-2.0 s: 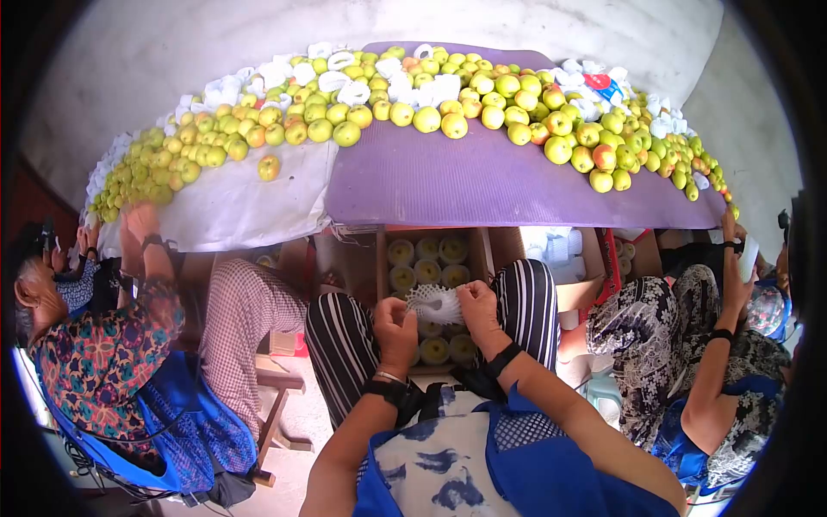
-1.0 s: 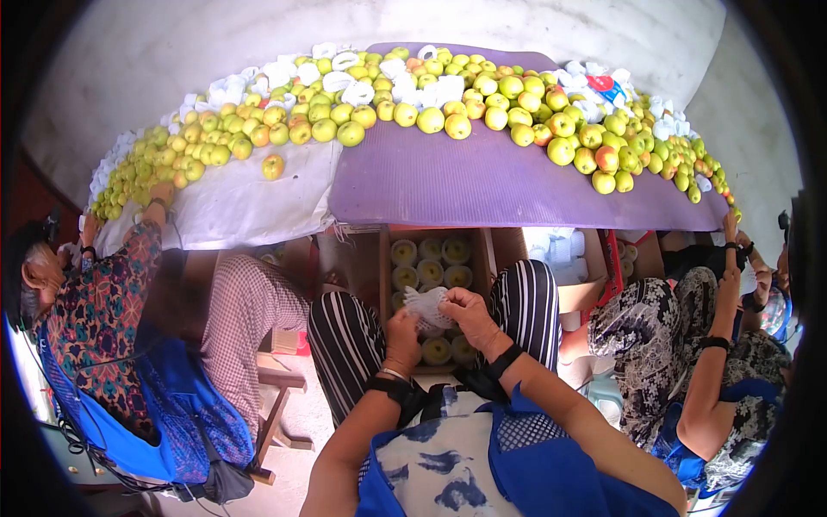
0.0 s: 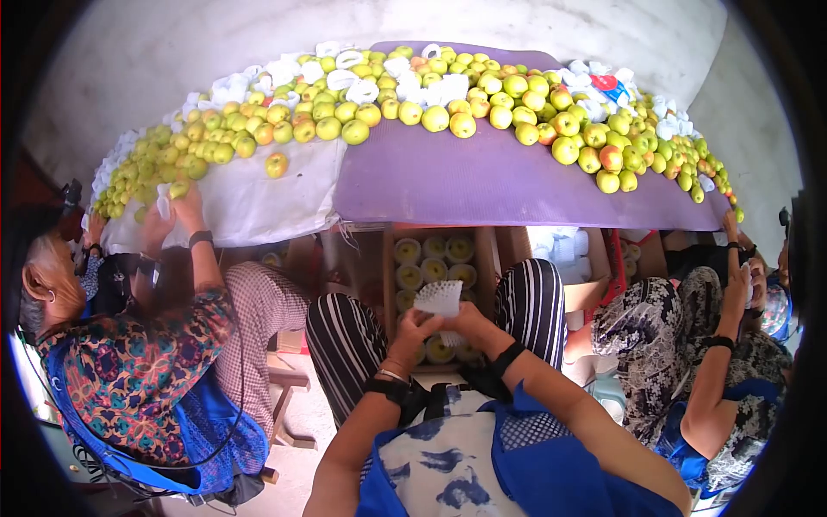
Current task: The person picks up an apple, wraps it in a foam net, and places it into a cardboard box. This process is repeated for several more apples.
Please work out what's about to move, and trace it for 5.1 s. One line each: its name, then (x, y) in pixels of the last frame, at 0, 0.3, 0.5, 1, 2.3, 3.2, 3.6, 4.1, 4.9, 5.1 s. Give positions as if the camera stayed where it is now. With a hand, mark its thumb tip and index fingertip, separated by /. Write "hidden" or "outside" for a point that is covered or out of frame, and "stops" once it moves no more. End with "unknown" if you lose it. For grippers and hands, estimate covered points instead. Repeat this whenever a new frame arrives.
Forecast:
white foam net: (438, 301) (428, 320) (425, 321) (422, 332) (417, 330) (420, 317) (428, 316) stops
red-yellow apple: (611, 158) (611, 158) (611, 158) (611, 158) (611, 158) (611, 158) (611, 158) (612, 157) (617, 144) (594, 167)
left hand: (437, 316)/(431, 306) (440, 318)/(435, 307) (433, 314)/(430, 301) (407, 304)/(409, 303) (378, 302)/(399, 304) (406, 307)/(409, 307) (400, 305)/(406, 305) (409, 305)/(412, 305) (413, 310)/(418, 310) (414, 320)/(415, 313)
right hand: (434, 323)/(431, 310) (428, 350)/(424, 329) (420, 348)/(416, 329) (427, 354)/(425, 347) (419, 342)/(419, 334) (426, 337)/(435, 320) (535, 232)/(544, 219) (612, 149)/(631, 166) (635, 134)/(616, 138) (629, 159)/(585, 155)

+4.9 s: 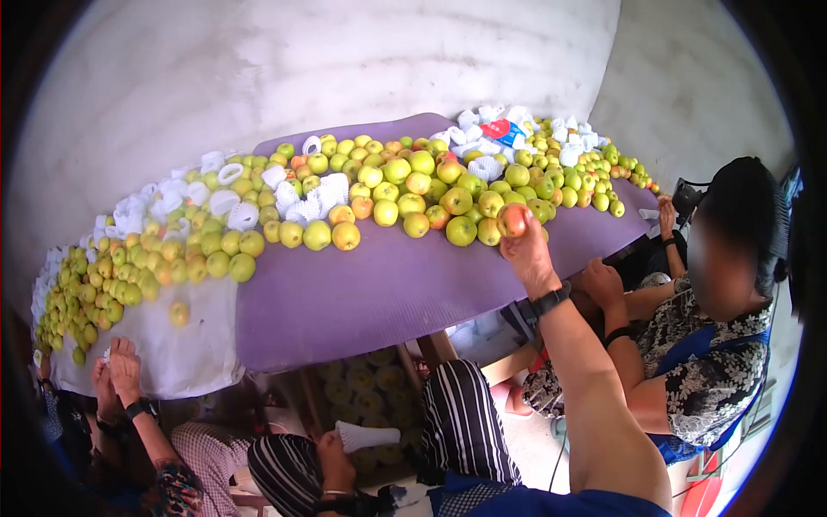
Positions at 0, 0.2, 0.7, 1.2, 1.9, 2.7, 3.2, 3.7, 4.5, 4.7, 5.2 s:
white foam net: (366, 437) (362, 438) (361, 448) (365, 446) (354, 445) (343, 437) (350, 437) (348, 436) (361, 440) stops
red-yellow apple: (513, 220) (485, 274) (402, 393) (392, 421) (374, 433) (366, 451) (367, 433) (376, 429) (368, 436) (365, 439) (361, 434)
left hand: (342, 436)/(347, 435) (346, 442)/(345, 436) (335, 445)/(337, 444) (342, 445)/(345, 442) (338, 442)/(339, 441) (345, 437)/(337, 442) (352, 440)/(347, 439) (357, 444)/(355, 441) (376, 446)/(357, 430) (373, 450)/(363, 436) (351, 443)/(346, 428)
right hand: (531, 211)/(511, 215) (523, 263)/(471, 272) (439, 401)/(393, 383) (399, 448)/(384, 401) (382, 459)/(367, 417) (377, 463)/(352, 441) (371, 443)/(363, 430) (369, 450)/(378, 418) (375, 458)/(371, 432) (370, 458)/(363, 431) (378, 430)/(374, 423)

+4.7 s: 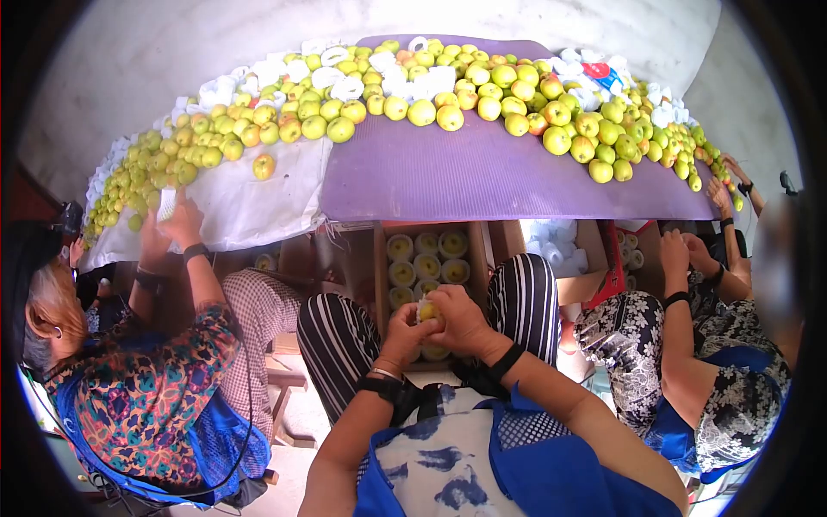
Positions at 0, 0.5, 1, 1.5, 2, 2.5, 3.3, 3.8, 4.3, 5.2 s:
red-yellow apple: (429, 311) (427, 306) (423, 307) (415, 304) (415, 305) (418, 312) (412, 310) (415, 311) (424, 313) (415, 301)
left hand: (436, 322)/(428, 308) (416, 308)/(413, 295) (423, 312)/(409, 297) (410, 307)/(400, 295) (408, 307)/(396, 296) (422, 312)/(406, 299) (408, 306)/(413, 293) (406, 302)/(414, 293) (426, 315)/(419, 296) (404, 305)/(416, 289)
right hand: (431, 330)/(434, 296) (447, 301)/(444, 295) (448, 298)/(448, 295) (435, 308)/(440, 300) (436, 314)/(440, 310) (443, 313)/(446, 310) (448, 290)/(452, 280) (443, 300)/(446, 294) (441, 298)/(443, 291) (423, 322)/(418, 316)

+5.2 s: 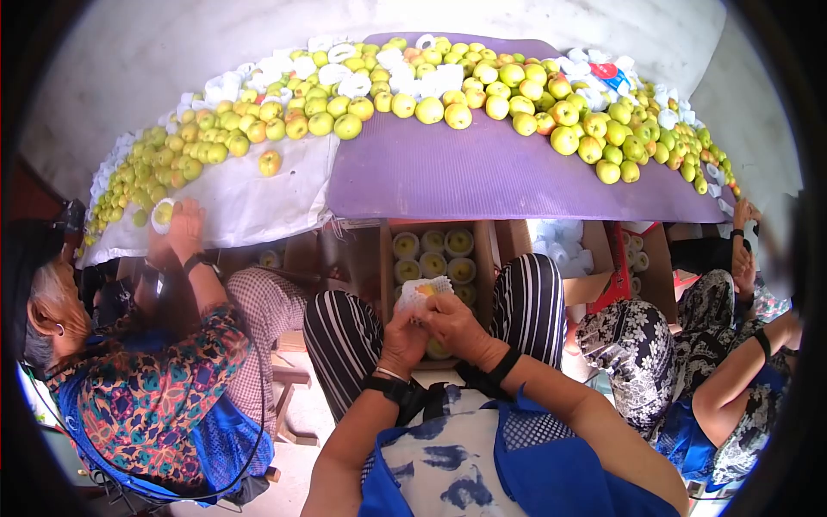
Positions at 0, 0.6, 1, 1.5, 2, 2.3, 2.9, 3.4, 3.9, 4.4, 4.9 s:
white foam net: (421, 299) (424, 305) (438, 318) (434, 308) (438, 306) (436, 310) (437, 307) (418, 321) (424, 324) (439, 299) (461, 302)
red-yellow apple: (421, 301) (424, 305) (439, 316) (436, 305) (437, 304) (435, 309) (437, 306) (419, 320) (425, 323) (439, 298) (462, 301)
left hand: (411, 305)/(423, 289) (398, 303)/(419, 289) (415, 302)/(436, 296) (424, 313)/(428, 296) (414, 315)/(426, 291) (425, 314)/(421, 295) (417, 302)/(437, 290) (392, 303)/(420, 297) (408, 304)/(426, 304) (419, 290)/(435, 282) (437, 264)/(440, 263)
right hand: (429, 323)/(425, 317) (450, 302)/(455, 289) (452, 295)/(450, 297) (454, 299)/(449, 300) (465, 287)/(458, 285) (457, 294)/(454, 297) (464, 284)/(459, 289) (444, 309)/(446, 289) (431, 324)/(427, 286) (445, 295)/(443, 284) (462, 298)/(466, 295)

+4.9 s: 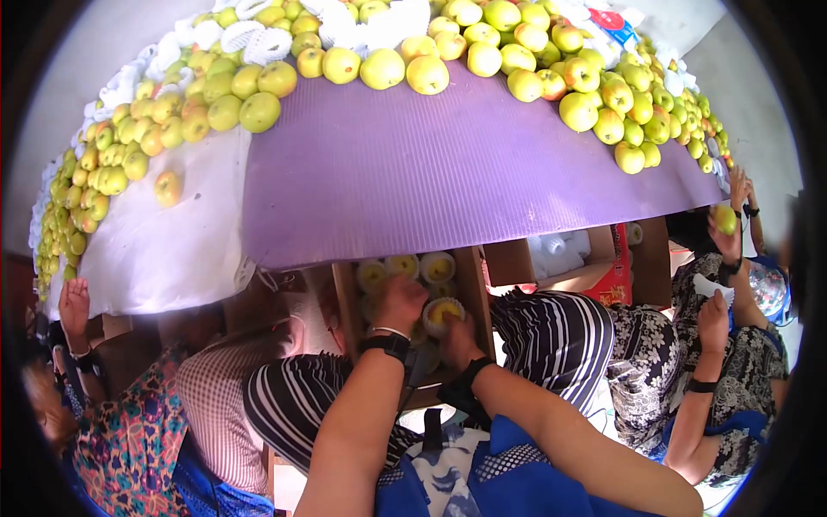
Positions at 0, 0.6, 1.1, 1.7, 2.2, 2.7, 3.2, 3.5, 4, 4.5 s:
left hand: (411, 279)/(414, 278) (432, 271)/(432, 262) unknown
right hand: (445, 313)/(448, 305) (444, 312)/(447, 308) (433, 304)/(437, 293) (434, 314)/(431, 306) (430, 317)/(429, 304) (436, 314)/(431, 303) (433, 308)/(436, 295) (431, 309)/(434, 295) (440, 302)/(432, 308) (439, 300)/(433, 300)

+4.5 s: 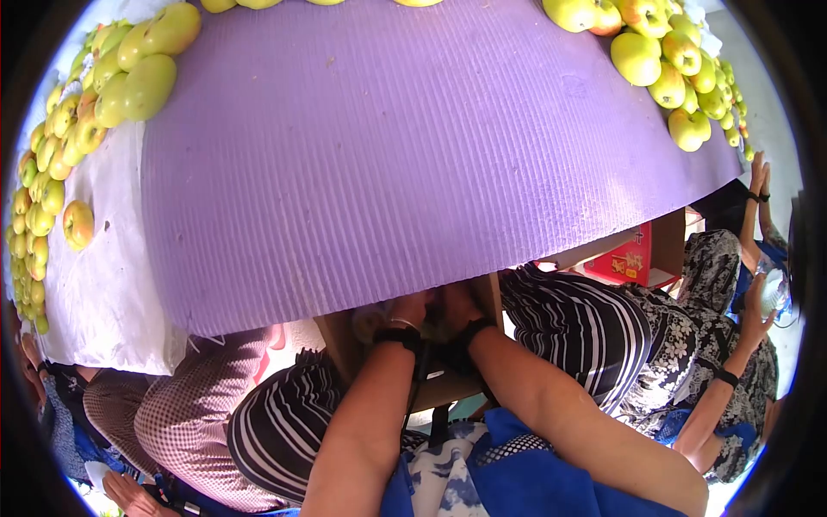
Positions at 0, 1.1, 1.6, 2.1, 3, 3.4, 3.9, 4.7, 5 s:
white foam net: hidden hidden hidden hidden hidden hidden (652, 298) (418, 404) (427, 395)
left hand: (424, 270)/(429, 270) (418, 257)/(413, 241) (415, 253)/(405, 233) (350, 388)/(375, 382) (398, 392)/(404, 387) (389, 387)/(395, 385) (399, 406)/(407, 400) (412, 431)/(406, 406) (411, 429)/(412, 405)
right hand: (435, 277)/(427, 276) (431, 279)/(429, 278) (427, 272)/(422, 268) (564, 397)/(541, 359) (565, 218)/(563, 212) (534, 200)/(538, 188) (684, 304)/(680, 306) (437, 396)/(441, 380) (449, 374)/(440, 360)

